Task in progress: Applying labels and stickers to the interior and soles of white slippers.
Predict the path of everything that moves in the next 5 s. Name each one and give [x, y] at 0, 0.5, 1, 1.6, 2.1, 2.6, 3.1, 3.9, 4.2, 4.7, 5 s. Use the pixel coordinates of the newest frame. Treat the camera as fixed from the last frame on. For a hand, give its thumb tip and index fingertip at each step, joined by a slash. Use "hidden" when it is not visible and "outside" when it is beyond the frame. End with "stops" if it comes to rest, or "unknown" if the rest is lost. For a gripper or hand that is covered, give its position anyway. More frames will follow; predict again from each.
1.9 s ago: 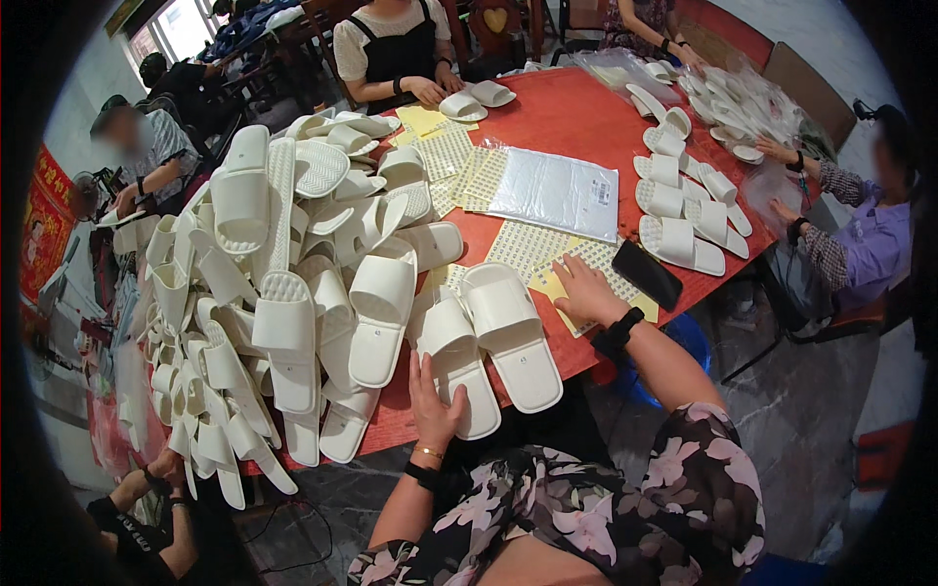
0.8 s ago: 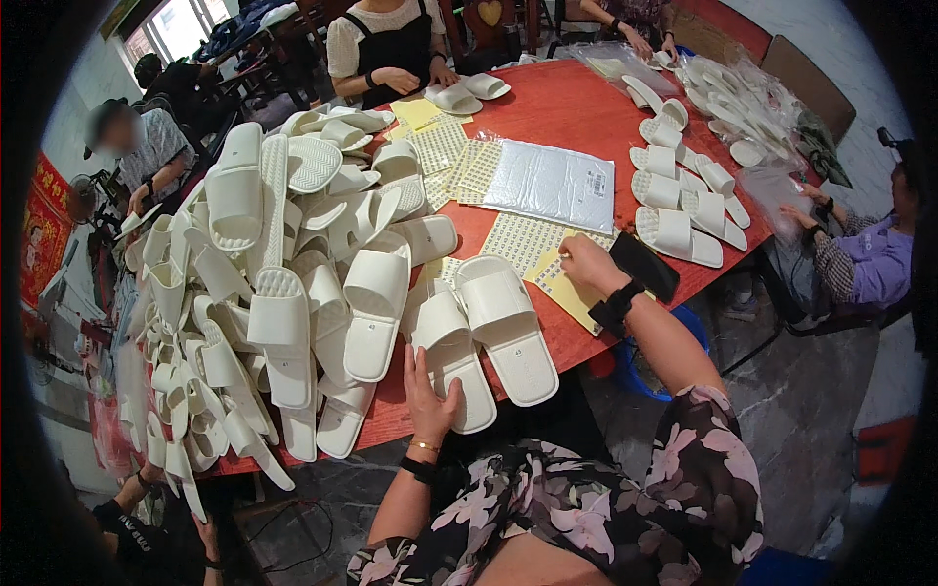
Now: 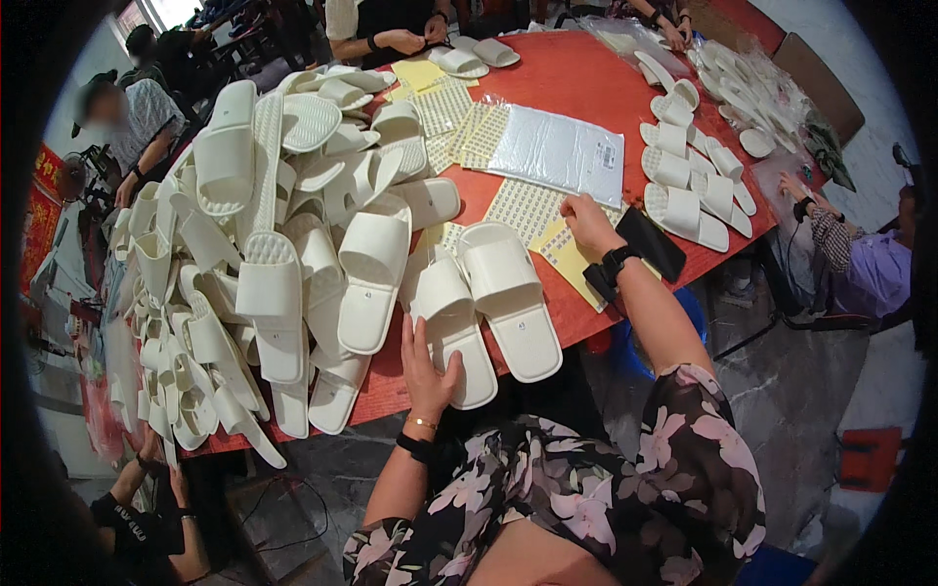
right hand: [569, 217]/[565, 211] [569, 220]/[567, 212] [527, 326]/[526, 318] [526, 324]/[528, 321] [530, 317]/[531, 315] [534, 317]/[534, 308] [478, 434]/[468, 440] [479, 572]/outside [494, 573]/outside [528, 563]/outside [544, 544]/[528, 571]

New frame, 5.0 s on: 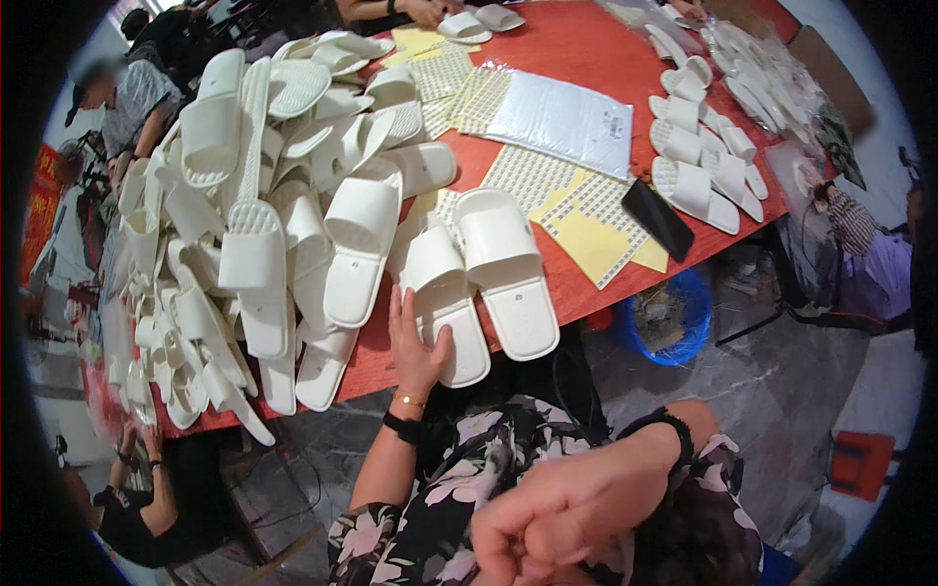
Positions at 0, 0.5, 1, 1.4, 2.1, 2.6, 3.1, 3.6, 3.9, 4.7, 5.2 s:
left hand: [445, 328]/[408, 291] [442, 326]/[408, 285] [450, 323]/[418, 285] [457, 313]/[421, 277] unknown
right hand: [523, 551]/[507, 575] [746, 275]/[735, 279] [763, 253]/[751, 284] [621, 209]/[619, 235] [597, 223]/[597, 245] [591, 228]/[592, 250] [589, 228]/[589, 251] [589, 247]/[584, 276] [599, 300]/[545, 312] outside [584, 75]/[531, 97]

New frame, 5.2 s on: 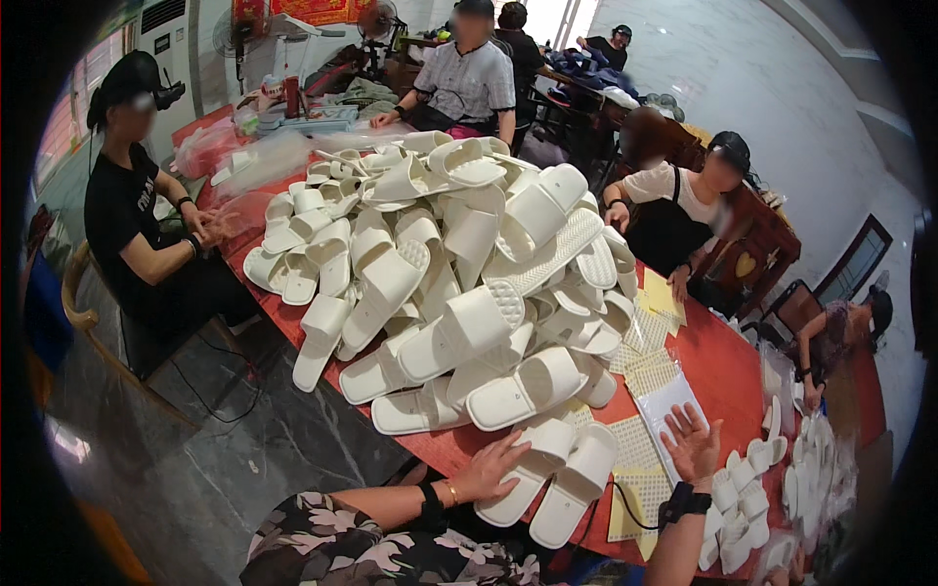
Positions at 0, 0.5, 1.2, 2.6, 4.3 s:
white slide slipper, left foot: [525, 472] [525, 472] [526, 460] [565, 436] hidden
white slide slipper, right foot: [573, 485] [573, 485] [576, 482] [616, 477] hidden
right hand: [722, 418]/[686, 406] [626, 501]/[606, 488] [614, 506]/[601, 492] [616, 513]/[603, 492] [614, 515]/[602, 500]

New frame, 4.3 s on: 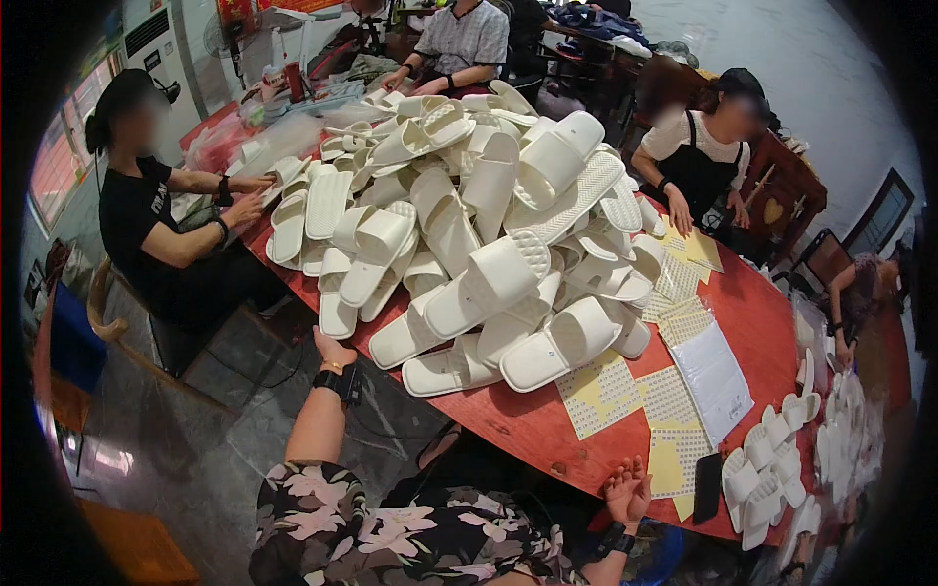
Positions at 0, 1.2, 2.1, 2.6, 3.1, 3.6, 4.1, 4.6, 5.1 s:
smaller white slide slipper, left foot: hidden hidden hidden [768, 515] [767, 477] [817, 466] [590, 421] [581, 424] [593, 430]
smaller white slide slipper, right foot: hidden hidden hidden hidden [773, 502] [831, 483] [634, 450] [620, 449] [626, 459]
left hand: [328, 323]/[340, 313] [464, 462]/[461, 447] [529, 459]/[537, 451] [525, 435]/[532, 426] [523, 437]/[530, 430] [539, 439]/[546, 425] [537, 439]/[544, 404] [559, 453]/[563, 413] [566, 452]/[566, 441]
right hand: [654, 476]/[642, 460] [653, 478]/[642, 461] [650, 482]/[640, 466] [747, 522]/[752, 516] [774, 495]/[785, 501] [819, 489]/[832, 468] [638, 461]/[649, 445] [602, 491]/[627, 488] [607, 489]/[610, 480]

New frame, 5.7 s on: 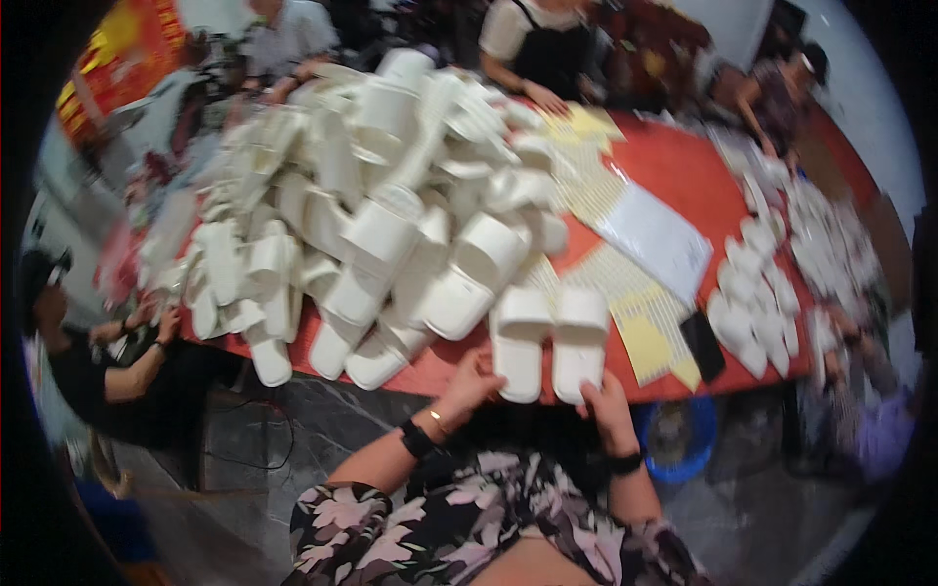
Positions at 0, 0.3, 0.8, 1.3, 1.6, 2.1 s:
left hand: [505, 380]/[495, 353] [496, 393]/[489, 368] [543, 396]/[549, 368] stops
right hand: [582, 382]/[578, 375] [578, 396]/[597, 384] [565, 380]/[572, 365] [568, 381]/[574, 369] [570, 380]/[574, 371] [566, 369]/[570, 368]

